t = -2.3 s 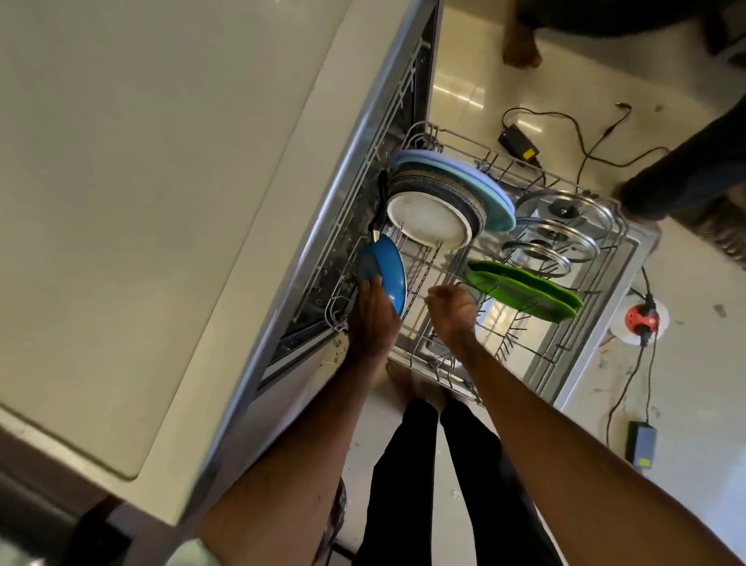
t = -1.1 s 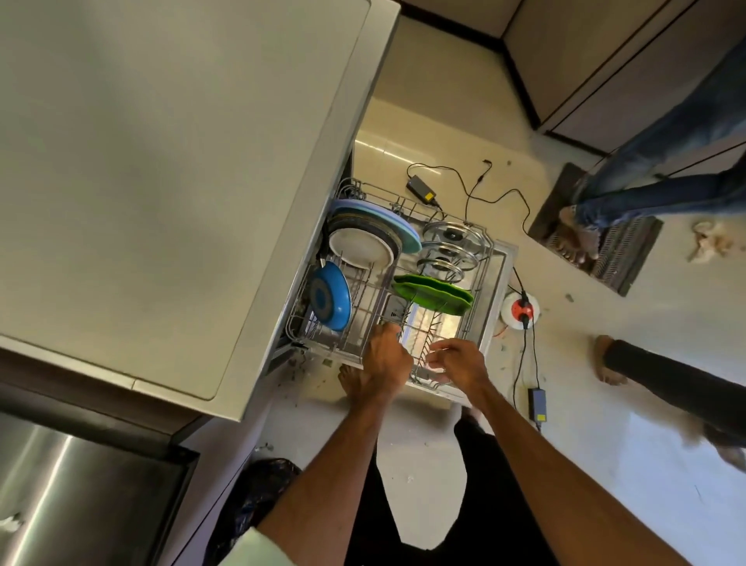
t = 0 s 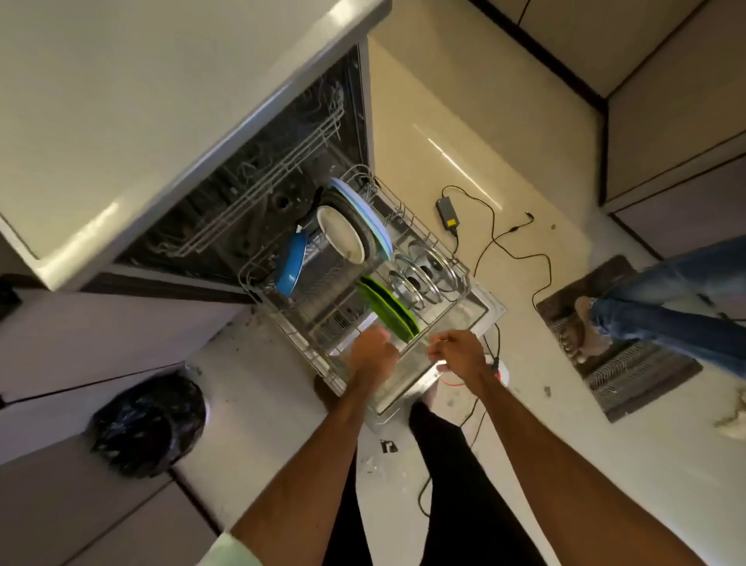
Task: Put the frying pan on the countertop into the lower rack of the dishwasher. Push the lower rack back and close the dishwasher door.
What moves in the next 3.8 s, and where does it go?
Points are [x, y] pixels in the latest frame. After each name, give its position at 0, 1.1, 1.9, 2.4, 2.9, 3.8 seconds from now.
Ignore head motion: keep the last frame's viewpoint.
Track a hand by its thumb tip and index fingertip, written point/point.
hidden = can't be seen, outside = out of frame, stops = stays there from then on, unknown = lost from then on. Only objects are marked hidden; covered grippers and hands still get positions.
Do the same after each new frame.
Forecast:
lower dishwasher wire rack: [356, 278] [351, 267] [313, 232] [284, 209] [269, 200] [281, 212]
left hand: [385, 346]/[390, 336] [386, 349]/[385, 342] [338, 295]/[339, 293] [301, 266]/[305, 259] [289, 243]/[291, 237] [377, 330]/[382, 329]
right hand: [438, 351]/[429, 348] [416, 317]/[417, 317] [365, 262]/[366, 267] [327, 219]/[326, 226] [308, 209]/[305, 215] [410, 333]/[402, 330]

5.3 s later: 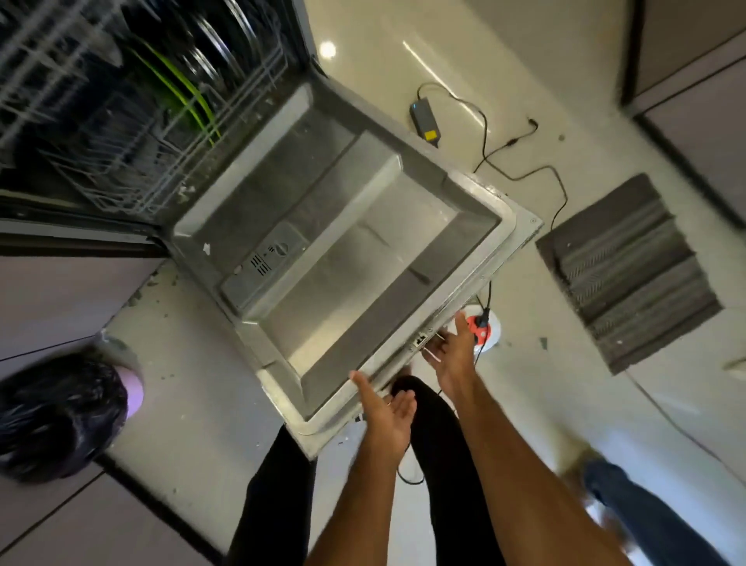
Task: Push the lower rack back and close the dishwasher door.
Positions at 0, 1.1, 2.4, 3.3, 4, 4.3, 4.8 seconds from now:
silver dishwasher door: [350, 257] [218, 173] [52, 2] [122, 25] stops
left hand: [360, 371]/[394, 391] outside/[123, 376] outside unknown
right hand: [455, 312]/[430, 323] [177, 114]/[211, 172] unknown

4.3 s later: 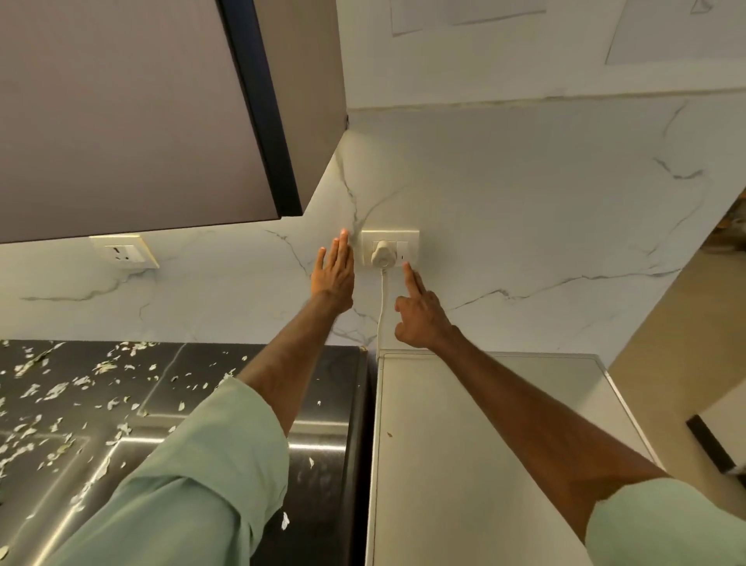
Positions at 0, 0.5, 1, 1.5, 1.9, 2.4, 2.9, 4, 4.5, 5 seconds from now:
left hand: [350, 298]/[347, 240] [339, 286]/[345, 245] [342, 287]/[345, 243] [339, 287]/[347, 243] [328, 299]/[337, 256] [363, 417]/[371, 393] outside outside outside outside
right hand: [395, 324]/[399, 317] [389, 318]/[393, 313] [399, 317]/[402, 288] [411, 314]/[412, 297] [430, 337]/[429, 334] [436, 442]/[456, 453] outside outside outside outside

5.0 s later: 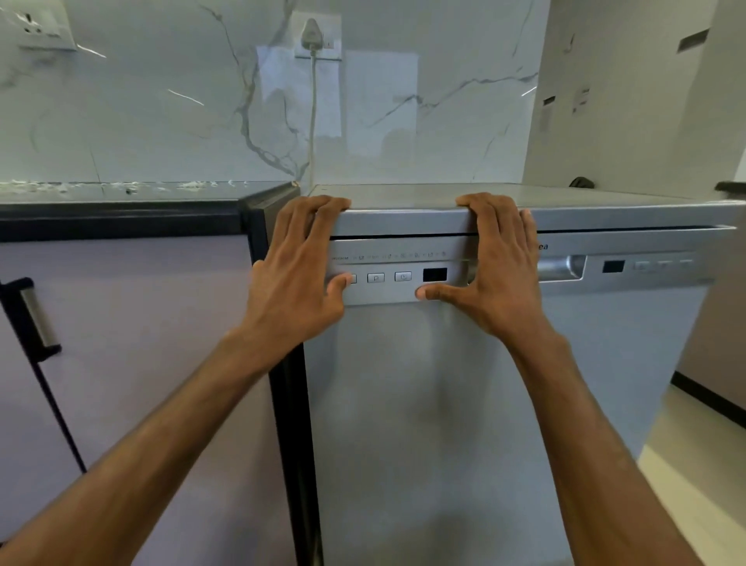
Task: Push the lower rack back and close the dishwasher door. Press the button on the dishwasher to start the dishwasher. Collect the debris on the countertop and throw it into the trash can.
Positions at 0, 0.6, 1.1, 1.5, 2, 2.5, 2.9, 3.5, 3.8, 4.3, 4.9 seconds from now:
left hand: [354, 276]/[342, 202] [360, 288]/[341, 201] [361, 290]/[340, 205] [360, 291]/[338, 205] [361, 291]/[339, 206] [369, 287]/[339, 204] [331, 288]/[337, 186] outside outside outside [6, 163]/outside
right hand: [415, 287]/[463, 203] [431, 291]/[465, 204] [432, 290]/[464, 205] [431, 289]/[466, 206] [431, 288]/[465, 206] [433, 284]/[471, 205] [452, 288]/[461, 206] outside [29, 9]/[93, 29] [109, 139]/[179, 134] [113, 162]/[203, 178]

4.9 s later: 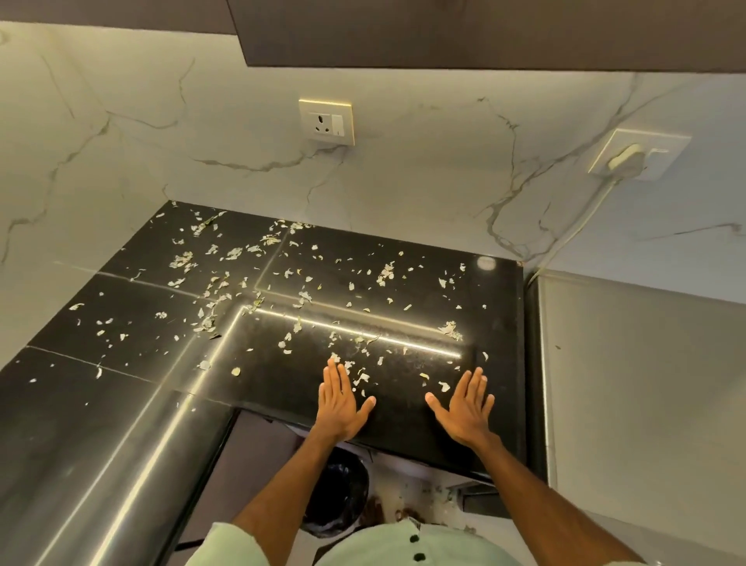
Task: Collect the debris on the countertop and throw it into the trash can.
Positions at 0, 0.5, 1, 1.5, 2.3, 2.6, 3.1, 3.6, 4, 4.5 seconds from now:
bunch of white peel scraps: [356, 365] [386, 362] [384, 363] [394, 360] [408, 359] [408, 359] [417, 356] stops
left hand: [374, 397]/[335, 364] [403, 391]/[380, 359] [363, 380]/[322, 362] [381, 360]/[353, 334] [393, 364]/[376, 336] [378, 400]/[347, 370] [414, 349]/[394, 322] [344, 369]/[331, 352] [348, 373]/[330, 353] [352, 372]/[333, 353]
right hand: [426, 394]/[470, 374] [410, 385]/[430, 358] [416, 394]/[434, 367] [438, 397]/[451, 376] [461, 358]/[492, 342] [415, 382]/[439, 356] [435, 407]/[436, 371] [354, 424]/[352, 385] [398, 385]/[408, 349] [421, 349]/[440, 320]

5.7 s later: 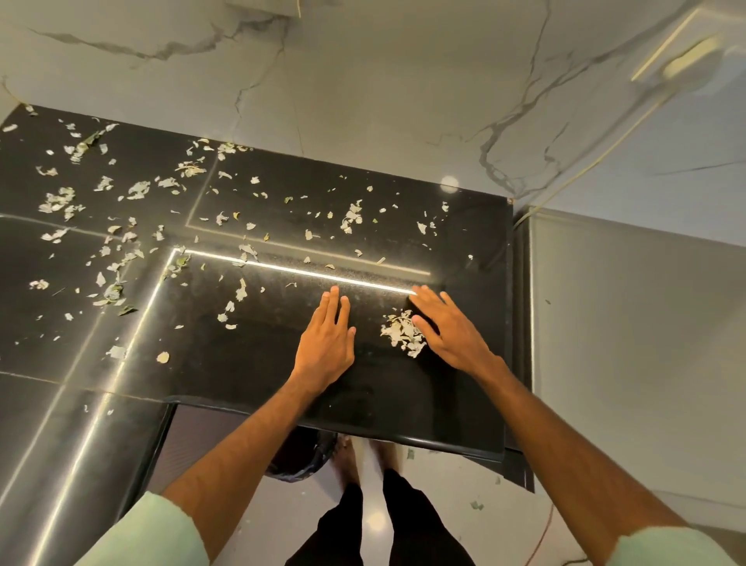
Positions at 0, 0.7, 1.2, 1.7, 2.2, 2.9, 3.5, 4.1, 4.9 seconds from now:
bunch of white peel scraps: [403, 333] [406, 332] [395, 326] [408, 332] [405, 334] [394, 322] [364, 322] [366, 320] [349, 328]
left hand: [352, 329]/[341, 298] [353, 330]/[344, 299] [353, 328]/[343, 297] [352, 328]/[342, 296] [352, 324]/[345, 299] [351, 305]/[378, 312] [359, 302]/[374, 304] [360, 304]/[374, 303] [342, 312]/[349, 310]
right hand: [416, 317]/[414, 292] [394, 363]/[439, 321] [378, 330]/[385, 309] [418, 316]/[415, 303] [416, 358]/[400, 329] [398, 318]/[394, 308] [368, 319]/[357, 308] [379, 316]/[370, 306] [405, 360]/[444, 325]

